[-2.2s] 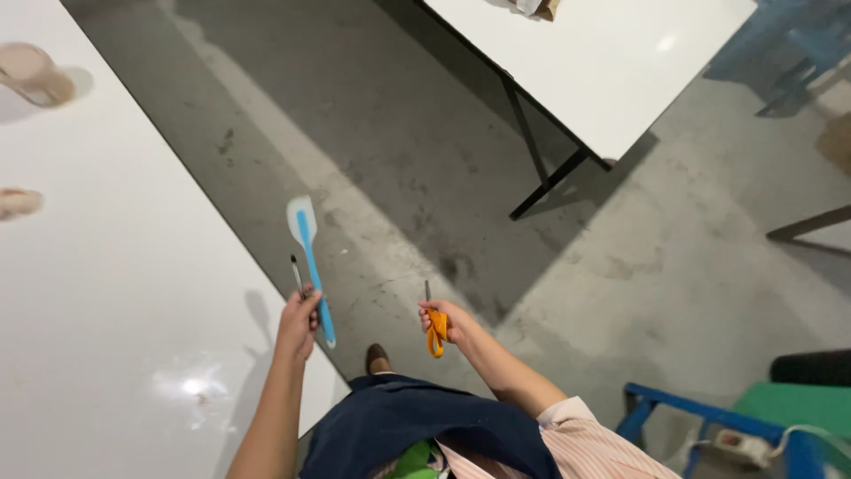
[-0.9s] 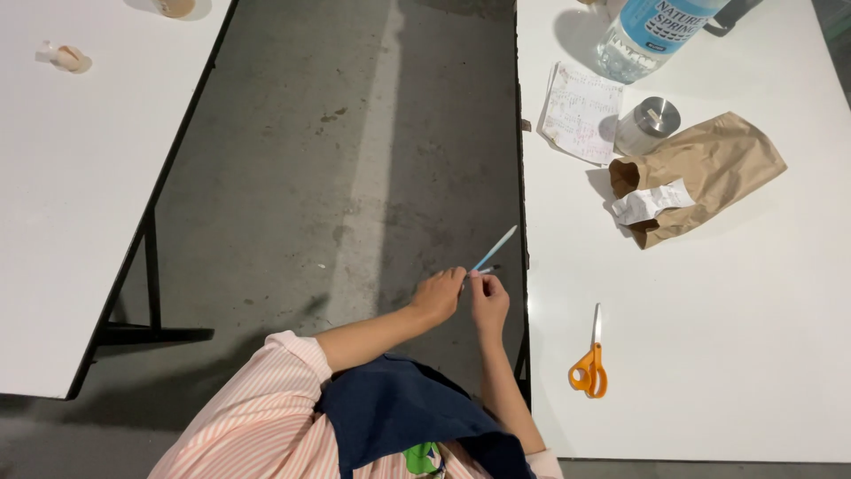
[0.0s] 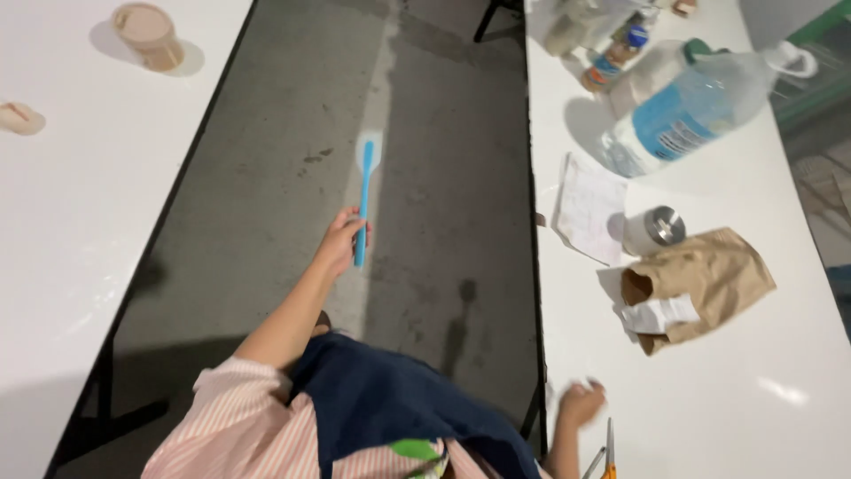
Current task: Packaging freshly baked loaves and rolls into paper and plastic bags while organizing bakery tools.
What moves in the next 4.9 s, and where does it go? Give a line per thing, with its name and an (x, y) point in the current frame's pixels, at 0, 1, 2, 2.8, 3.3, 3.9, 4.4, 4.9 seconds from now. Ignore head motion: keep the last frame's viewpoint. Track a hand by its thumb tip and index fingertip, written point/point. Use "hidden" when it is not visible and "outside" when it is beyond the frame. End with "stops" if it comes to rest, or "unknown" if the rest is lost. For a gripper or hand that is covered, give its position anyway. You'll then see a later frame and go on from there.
blue silicone spatula: (364, 200) outside outside outside outside outside outside outside
metal whisk: hidden hidden outside outside outside outside outside (224, 6)
left hand: (363, 224)/(363, 217) outside outside outside outside outside outside outside
right hand: (581, 385)/(592, 379) (401, 17)/(400, 18) outside outside outside outside outside outside

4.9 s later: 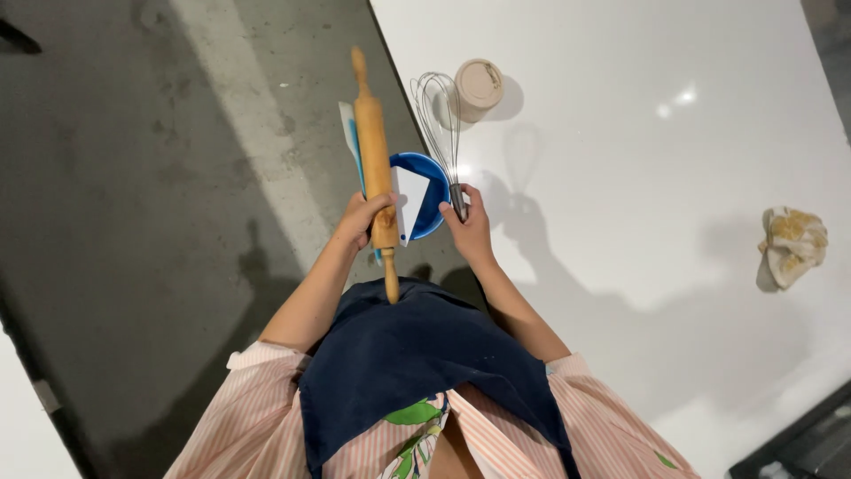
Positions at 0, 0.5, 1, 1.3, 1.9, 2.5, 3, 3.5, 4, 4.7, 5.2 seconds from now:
blue silicone spatula: (359, 170) (304, 119) (287, 84) (268, 101) (1, 159) outside outside outside outside outside outside
wooden rolling pin: (376, 173) (326, 85) (287, 18) (249, 57) outside outside outside outside outside outside outside
white dough scraper: (408, 200) (363, 120) (340, 95) (327, 104) (75, 134) outside outside outside outside outside outside
metal whisk: (445, 146) (345, 102) (332, 92) (323, 101) (100, 125) outside outside outside outside outside outside
small blue plastic bowl: (416, 196) (367, 111) (347, 87) (331, 100) (75, 128) outside outside outside outside outside outside
beige lidded plastic tub: (476, 89) (476, 89) (476, 89) (467, 91) (213, 62) outside hidden hidden hidden hidden hidden
left hand: (394, 195)/(394, 193) (349, 127)/(346, 127) (325, 97)/(327, 96) (304, 111)/(310, 110) (46, 151)/(62, 145) outside outside outside outside outside outside
right hand: (442, 204)/(455, 190) (377, 161)/(374, 129) (438, 64)/(446, 44) (449, 102)/(482, 52) (215, 81)/(191, 12) outside outside outside outside outside outside

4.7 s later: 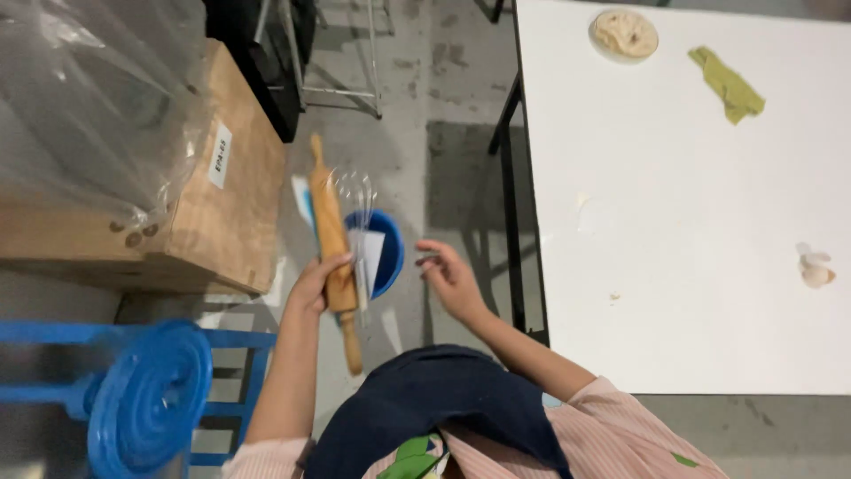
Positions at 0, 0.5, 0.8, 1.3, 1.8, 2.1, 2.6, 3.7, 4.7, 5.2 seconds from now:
blue silicone spatula: (314, 233) (372, 62) (382, 0) outside outside outside outside outside outside outside
wooden rolling pin: (334, 245) (385, 26) outside outside outside outside outside outside outside outside
white dough scraper: (367, 258) (414, 83) (419, 19) outside outside outside outside outside outside outside
metal whisk: (358, 237) (407, 68) (413, 10) outside outside outside outside outside outside outside
small blue plastic bowl: (371, 254) (415, 65) (418, 1) outside outside outside outside outside outside outside
left hand: (345, 256)/(346, 252) (395, 78)/(398, 85) (402, 6)/(404, 16) outside outside outside outside outside outside outside
right hand: (425, 271)/(418, 251) (461, 80)/(458, 68) outside outside outside outside outside outside outside outside

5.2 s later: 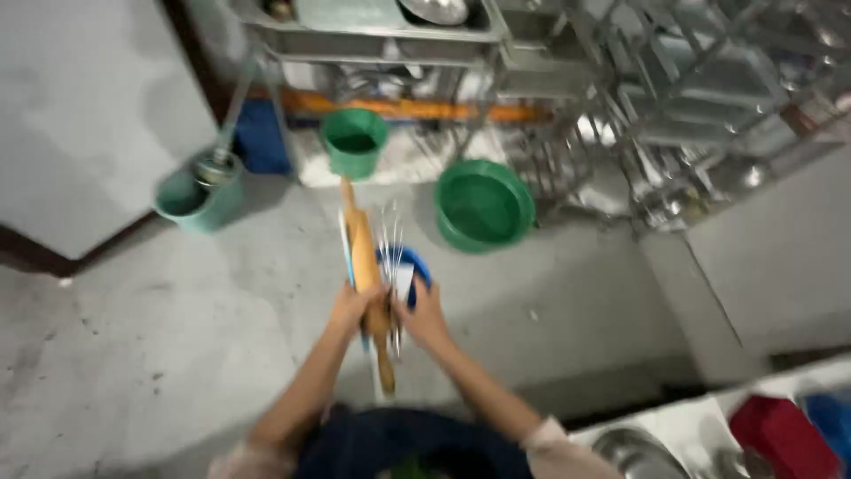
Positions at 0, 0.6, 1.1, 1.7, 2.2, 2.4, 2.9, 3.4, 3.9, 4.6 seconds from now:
blue silicone spatula: (352, 277) (419, 65) outside outside (413, 5) hidden hidden hidden hidden hidden
wooden rolling pin: (367, 277) (434, 31) outside outside outside outside hidden hidden hidden hidden
white dough scraper: (402, 281) (448, 75) (443, 11) (425, 16) (425, 16) hidden hidden hidden hidden hidden
metal whisk: (392, 277) (451, 86) (456, 13) (441, 7) hidden hidden hidden hidden hidden hidden
small blue plastic bowl: (403, 277) (453, 63) (447, 2) outside outside outside hidden hidden hidden hidden
left hand: (388, 268)/(380, 257) (440, 73)/(435, 74) outside/(433, 3) outside (405, 7)/(404, 5) outside outside (420, 193)/(414, 198) (478, 364)/(487, 361) outside
right hand: (396, 291)/(414, 265) (446, 92)/(461, 82) (446, 21)/(459, 19) (437, 22)/(445, 9) (425, 23)/(429, 19) (412, 8)/outside (449, 32)/(466, 30) (403, 238)/(416, 253) (387, 442)/(394, 464) outside

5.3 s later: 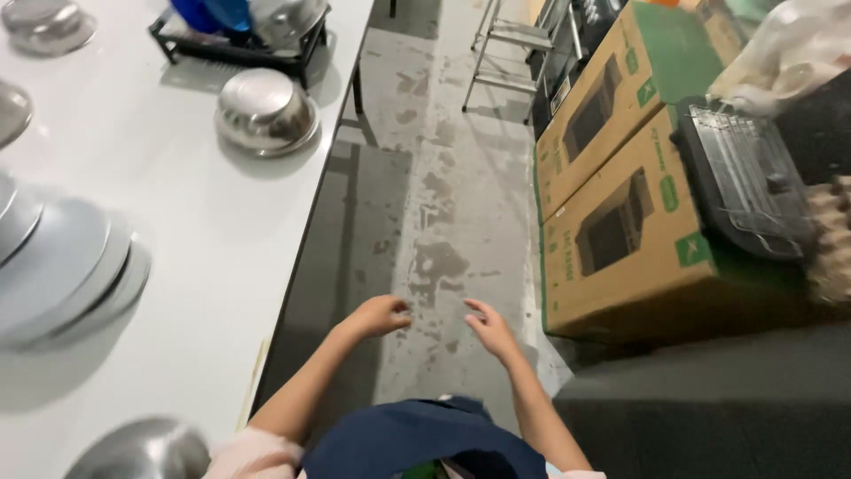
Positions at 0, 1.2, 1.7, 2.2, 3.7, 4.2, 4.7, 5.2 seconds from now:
left hand: (409, 322)/(404, 310) (464, 20)/(461, 23) outside outside outside outside outside outside
right hand: (467, 318)/(466, 301) (502, 44)/(499, 47) outside outside outside outside outside outside

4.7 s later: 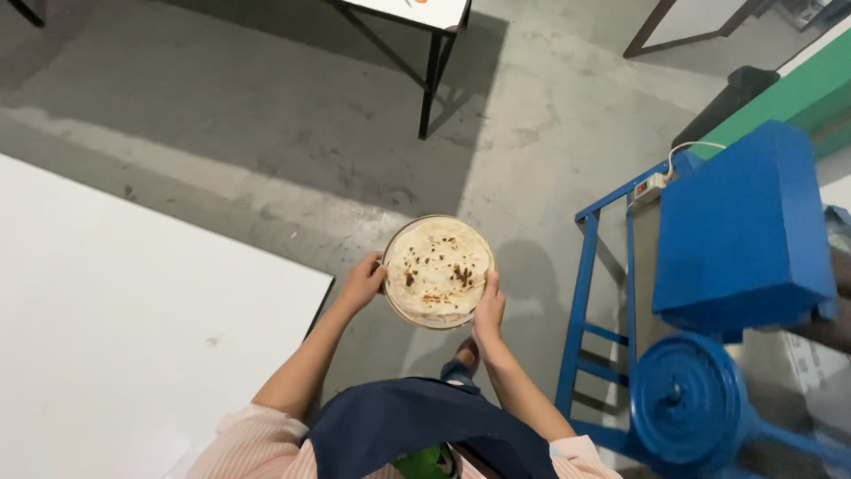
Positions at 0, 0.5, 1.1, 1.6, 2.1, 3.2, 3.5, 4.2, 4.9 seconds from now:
plate of flatbreads: (437, 271) (476, 125) outside outside outside outside outside hidden hidden
left hand: (385, 264)/(387, 257) (490, 148)/(480, 120) (456, 16)/outside outside outside outside outside outside outside
right hand: (496, 273)/(480, 267) (514, 136)/(494, 144) (481, 20)/(464, 34) outside outside outside outside outside outside

